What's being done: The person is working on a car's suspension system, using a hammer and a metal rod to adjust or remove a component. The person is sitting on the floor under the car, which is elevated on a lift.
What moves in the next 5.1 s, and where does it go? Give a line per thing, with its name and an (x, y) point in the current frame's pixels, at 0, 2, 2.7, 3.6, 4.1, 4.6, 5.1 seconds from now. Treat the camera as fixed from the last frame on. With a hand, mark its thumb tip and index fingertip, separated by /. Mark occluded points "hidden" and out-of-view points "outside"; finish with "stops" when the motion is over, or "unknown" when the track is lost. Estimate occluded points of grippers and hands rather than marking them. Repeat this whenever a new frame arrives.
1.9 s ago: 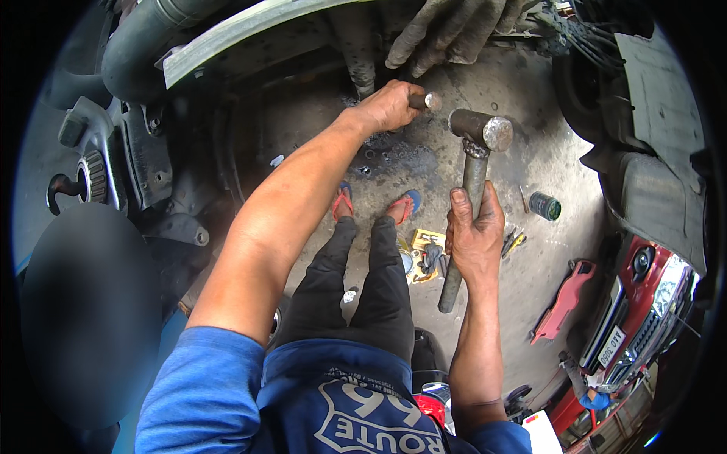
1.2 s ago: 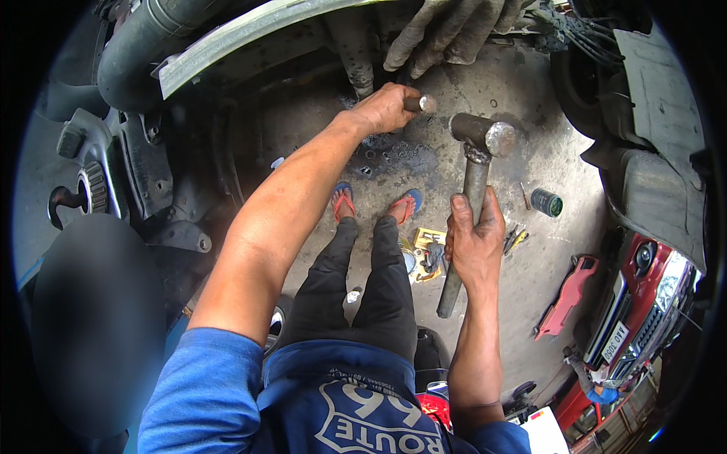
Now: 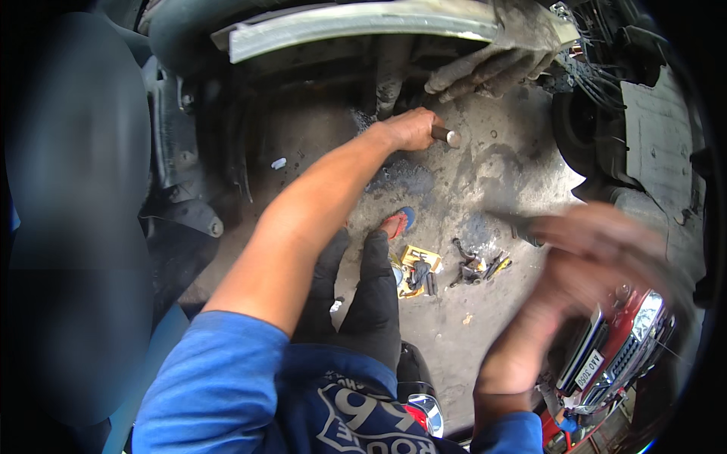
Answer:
steel sledge hammer with pipe handle: (608, 250) (473, 230) (449, 282) (441, 221) (445, 183) (430, 186) (400, 188)
long metal rod: (427, 129) (415, 111) (432, 121) (375, 211) (390, 206) (391, 230) (391, 230)
left hand: (428, 139)/(440, 133) (419, 121)/(425, 115) (427, 128)/(428, 120) (379, 213)/(365, 215) (389, 206)/(384, 204) (388, 148)/(381, 141) (401, 143)/(407, 127)
right hand: (547, 178)/(545, 168) (453, 221)/(459, 234) (437, 273)/(437, 282) (433, 211)/(433, 217) (441, 176)/(433, 174) (425, 172)/(421, 172) (393, 179)/(393, 182)

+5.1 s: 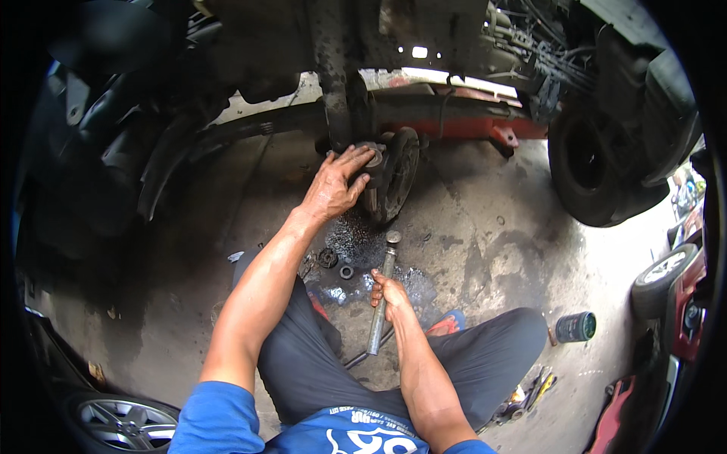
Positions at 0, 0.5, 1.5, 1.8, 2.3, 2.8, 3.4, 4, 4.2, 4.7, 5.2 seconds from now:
steel sledge hammer with pipe handle: (384, 286) (357, 270) (379, 263) (377, 299) (367, 303) (370, 292) (383, 296) (414, 200) (422, 98) (423, 165) (421, 185)
left hand: (367, 179)/(373, 153) (335, 171)/(348, 145) (329, 180)/(356, 153) (338, 179)/(365, 154) (344, 177)/(366, 151) (344, 179)/(368, 152) (330, 168)/(341, 147) (333, 163)/(336, 149) (325, 159)/(330, 146) (320, 159)/(323, 151) (322, 160)/(325, 152)
right hand: (373, 272)/(374, 278) (342, 269)/(348, 274) (366, 259)/(370, 265) (362, 286)/(362, 288) (352, 286)/(356, 290) (358, 281)/(359, 283) (375, 274)/(375, 286) (393, 205)/(402, 195) (394, 110)/(405, 100) (411, 183)/(411, 162) (407, 199)/(408, 187)

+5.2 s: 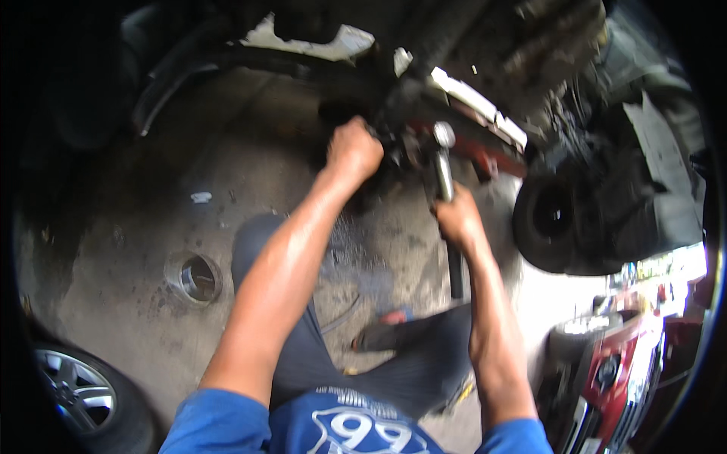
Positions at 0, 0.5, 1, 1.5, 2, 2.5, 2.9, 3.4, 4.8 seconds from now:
steel sledge hammer with pipe handle: (448, 199) (439, 201) (514, 216) (477, 257) (457, 245) (428, 246) (356, 285) (348, 275) (310, 244)
left hand: (365, 136)/(365, 127) (369, 143)/(370, 129) (393, 169)/(414, 153) (379, 159)/(398, 146) (377, 165)/(401, 148) (389, 168)/(413, 153) (384, 167)/(413, 154) (372, 151)/(395, 135) (434, 137)/(422, 126)
right hand: (432, 206)/(433, 194) (430, 203)/(433, 200) (494, 214)/(502, 206) (489, 239)/(486, 236) (459, 224)/(456, 225) (419, 232)/(420, 232) (343, 280)/(343, 277) (337, 270)/(335, 271) (345, 232)/(325, 227)

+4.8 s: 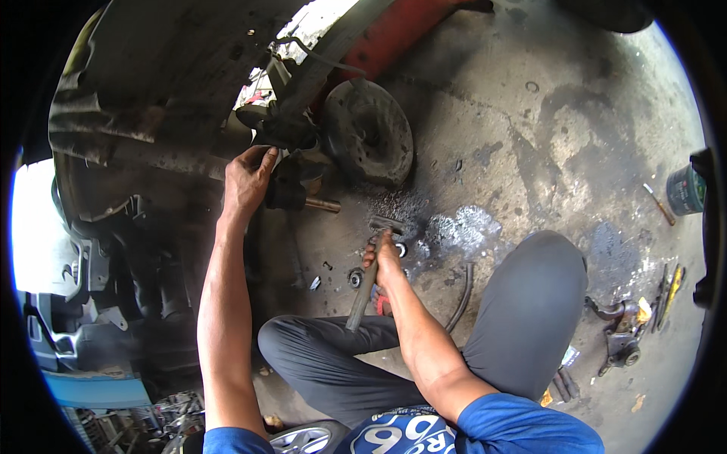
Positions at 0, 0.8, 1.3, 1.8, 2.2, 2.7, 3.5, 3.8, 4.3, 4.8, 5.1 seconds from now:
steel sledge hammer with pipe handle: (371, 267) (379, 270) (382, 273) (381, 271) (401, 276) (405, 268) (384, 255) (380, 277) (366, 272) (363, 266) (377, 263)
left hand: (272, 150)/(269, 151) (258, 294)/(251, 287) (266, 322)/(254, 311) (269, 319)/(258, 309) stops
right hand: (392, 229)/(377, 240) (400, 233)/(383, 250) (408, 232)/(388, 245) (400, 231)/(384, 245) (414, 241)/(398, 253) (426, 235)/(408, 247) (364, 247)/(366, 242) (371, 246)/(375, 249) (355, 247)/(364, 251) (357, 242)/(361, 244) (373, 233)/(378, 235)

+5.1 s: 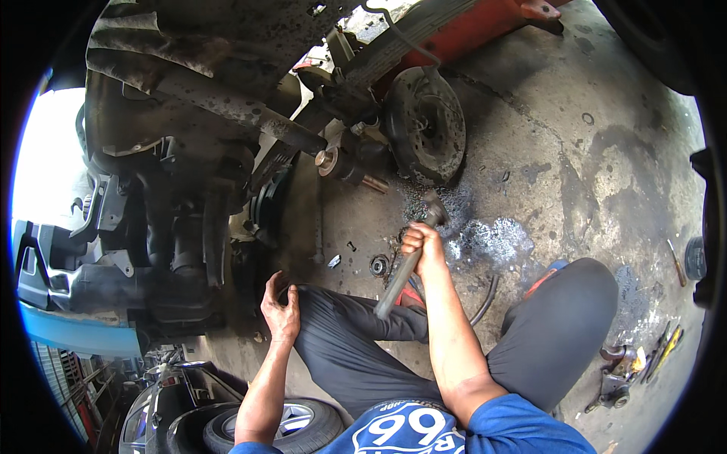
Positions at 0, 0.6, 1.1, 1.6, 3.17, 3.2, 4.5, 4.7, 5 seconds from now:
steel sledge hammer with pipe handle: (412, 255) (416, 270) (412, 258) (416, 264) (416, 273) (416, 272) (385, 249) (404, 270) (393, 252)
right hand: (415, 224)/(420, 227) (422, 243)/(427, 250) (415, 229)/(422, 235) (418, 239)/(422, 244) (411, 247)/(416, 251) (415, 246)/(422, 252) (376, 233)/(375, 238) (399, 250)/(402, 253) (385, 239)/(387, 239)

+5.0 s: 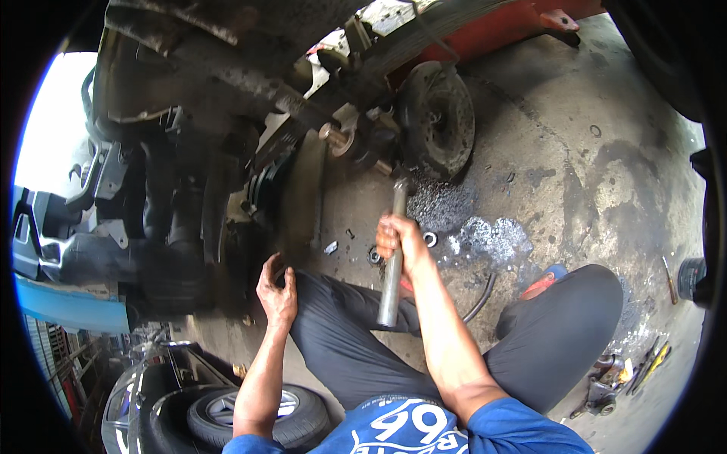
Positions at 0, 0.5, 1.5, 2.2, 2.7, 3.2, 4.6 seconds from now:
steel sledge hammer with pipe handle: (396, 241) (415, 258) (460, 282) (454, 285) (461, 277) (451, 245) (435, 227)
left hand: (290, 271)/(279, 256) (289, 271)/(278, 255) (467, 252)/(476, 265) (456, 268)/(460, 276) (467, 258)/(476, 263) (464, 248)/(469, 254) (449, 231)/(457, 235)
right hand: (390, 227)/(392, 227) (418, 236)/(420, 242) (443, 299)/(445, 302) (440, 283)/(436, 288) (443, 278)/(443, 279) (442, 270)/(444, 272) (428, 264)/(431, 257)

